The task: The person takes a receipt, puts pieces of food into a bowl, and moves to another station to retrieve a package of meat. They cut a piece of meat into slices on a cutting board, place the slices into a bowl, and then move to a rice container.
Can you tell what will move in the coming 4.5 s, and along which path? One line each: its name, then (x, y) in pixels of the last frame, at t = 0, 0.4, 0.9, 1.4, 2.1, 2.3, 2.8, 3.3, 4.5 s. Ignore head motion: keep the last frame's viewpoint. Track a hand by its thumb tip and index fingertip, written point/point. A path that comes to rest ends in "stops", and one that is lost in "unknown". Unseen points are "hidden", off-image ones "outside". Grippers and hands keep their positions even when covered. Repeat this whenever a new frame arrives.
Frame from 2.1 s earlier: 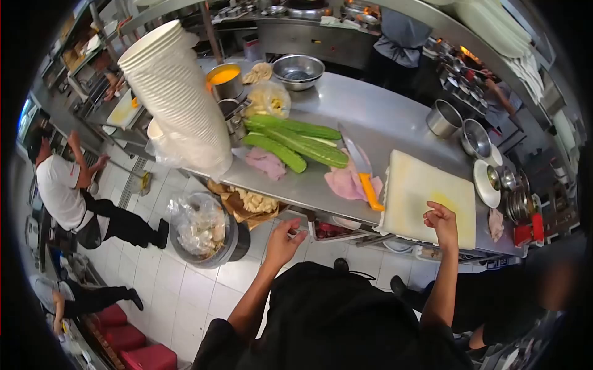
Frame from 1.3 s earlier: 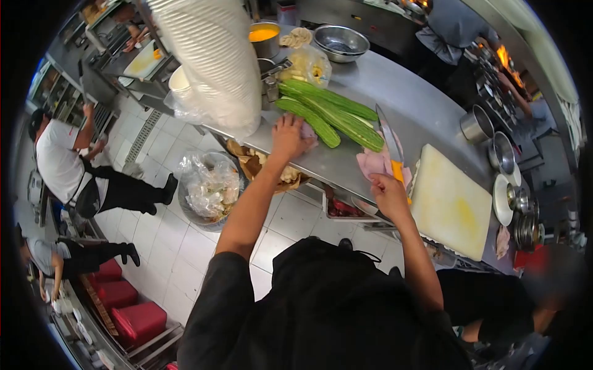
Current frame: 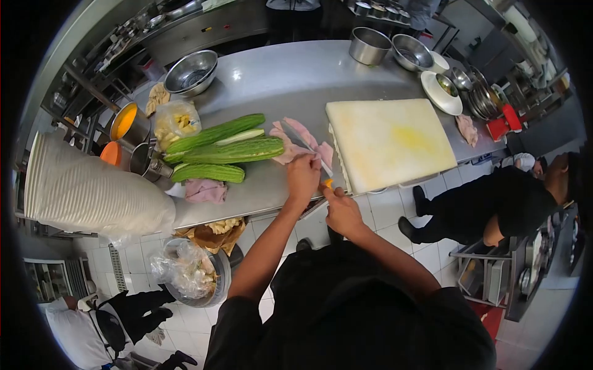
knife with orange handle: (320, 165) (368, 220) (285, 137) (271, 153) stops
light pink cloth: (300, 146) (299, 144) (279, 174) stops
left hand: (317, 162)/(314, 159) (314, 162)/(314, 155) (279, 227)/(273, 218) (222, 274)/(218, 270) outside outside outside outside (188, 327)/(172, 307)
right hand: (332, 210)/(324, 184) (391, 255)/(384, 232) (304, 161)/(297, 139) (304, 164)/(298, 148) (358, 150)/(359, 139) (365, 149)/(366, 139) (357, 150)/(356, 140) (354, 145)/(354, 136) (272, 204)/(256, 186)

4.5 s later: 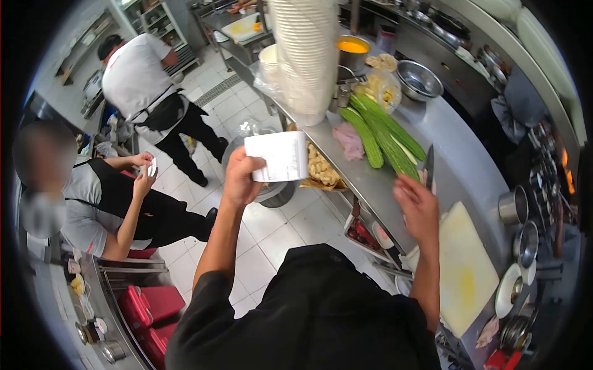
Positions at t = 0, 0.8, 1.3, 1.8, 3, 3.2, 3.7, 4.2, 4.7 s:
white paper receipt: (276, 156) (457, 186) (535, 191) (534, 216) hidden hidden hidden hidden hidden
left hand: (259, 164)/(272, 144) (374, 160)/(378, 153) (351, 160)/(354, 156) (352, 169)/(353, 167) (404, 213)/(402, 211) (405, 217)/(405, 214) (384, 223)/(381, 219) (337, 221)/(331, 214) (319, 225)/(312, 217)
right hand: (397, 193)/(400, 176) (404, 186)/(402, 178) (458, 196)/(457, 186) (483, 222)/(484, 208) unknown

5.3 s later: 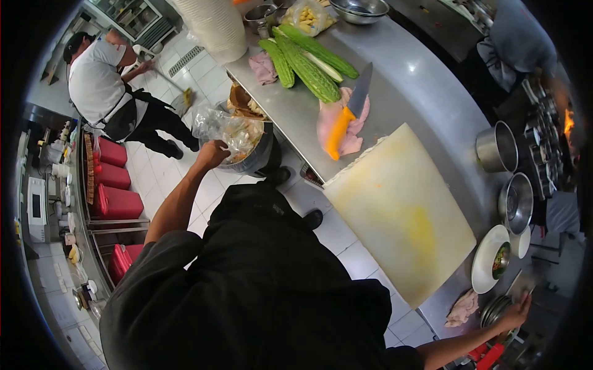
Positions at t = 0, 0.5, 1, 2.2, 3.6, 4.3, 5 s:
small steel bowl: hidden (276, 167) (184, 143) (206, 117) (210, 121) (212, 123) (216, 121)
left hand: (229, 153)/(226, 147) (251, 142)/(255, 156) (172, 153)/(169, 151) (195, 129)/(191, 127) (199, 132)/(195, 132) stops
right hand: (526, 293)/(530, 296) (294, 203)/(291, 194) (208, 127)/(221, 111) (273, 80)/(284, 72) (231, 100)/(237, 93) (276, 94)/(279, 88) (256, 98)/(261, 94)

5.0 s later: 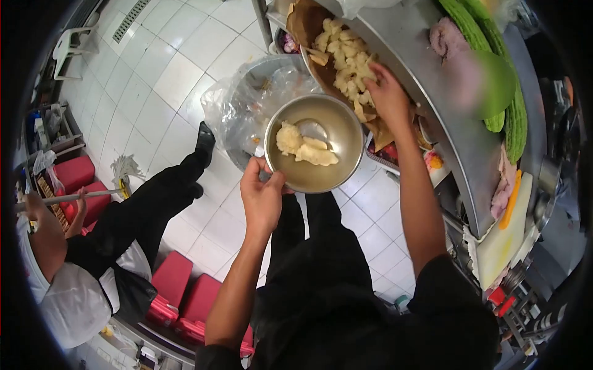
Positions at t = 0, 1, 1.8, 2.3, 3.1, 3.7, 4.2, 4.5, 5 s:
small steel bowl: (314, 143) (316, 148) (304, 138) (299, 143) (344, 214) (538, 89) (554, 106) hidden hidden
left hand: (281, 170)/(273, 171) (286, 175)/(278, 175) (274, 166)/(267, 167) (271, 172)/(263, 173) (286, 243)/(281, 240) (350, 277)/(348, 259) (286, 338)/(279, 321) (243, 369)/(238, 360) outside
right hand: (367, 79)/(369, 69) (361, 68)/(369, 55) (353, 39)/(350, 32) (337, 64)/(332, 35) (392, 212)/(403, 185) (540, 110)/(537, 107) (563, 111)/(555, 107) unknown

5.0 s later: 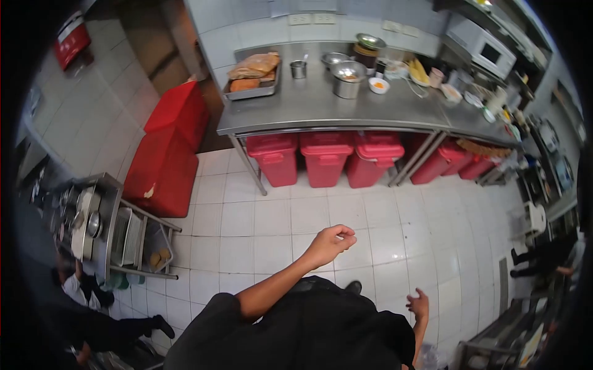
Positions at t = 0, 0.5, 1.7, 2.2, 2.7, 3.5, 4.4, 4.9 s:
plastic-wrapped slab of meat: (255, 66) (255, 66) (252, 69) (254, 73) (253, 71) (225, 53) (233, 77) (247, 76)
left hand: (354, 240)/(353, 236) (313, 159)/(310, 159) (249, 62)/(250, 68) (250, 60)/(249, 73) (247, 62)/(248, 66) (212, 48)/(213, 51) (219, 69)/(224, 73) (237, 68)/(238, 72)
right hand: (407, 298)/(416, 289) (388, 231)/(394, 226) (264, 54)/(266, 53) (254, 56)/(259, 57) (253, 54)/(259, 55) (257, 36)/(261, 39) (281, 56)/(282, 53) (283, 58)/(283, 54)

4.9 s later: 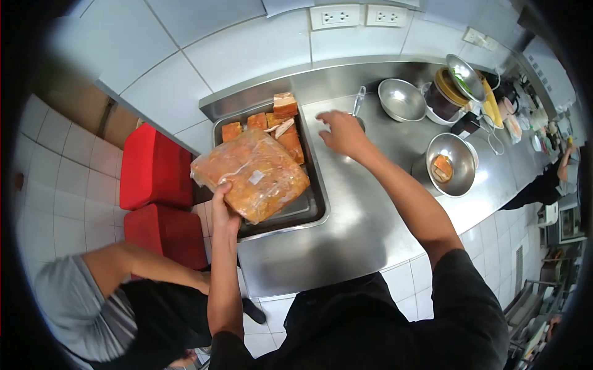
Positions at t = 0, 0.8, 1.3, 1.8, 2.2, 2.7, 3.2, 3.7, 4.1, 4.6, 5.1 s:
small block of pork belly: (284, 105) (280, 118) (287, 150) (248, 198) (214, 253) (254, 333) (306, 360) outside outside outside outside
left hand: (228, 183)/(231, 174) (239, 206)/(212, 187) (282, 192)/(246, 159) (259, 227)/(222, 185) (205, 271)/(208, 235) (251, 349)/(244, 325) (307, 366)/(292, 361) outside outside outside outside
right hand: (324, 132)/(319, 117) (289, 133)/(289, 98) (307, 144)/(288, 144) (265, 217)/(257, 170) (243, 270)/(217, 224) (274, 305)/(254, 294) (307, 359)/(285, 348) outside outside outside unknown

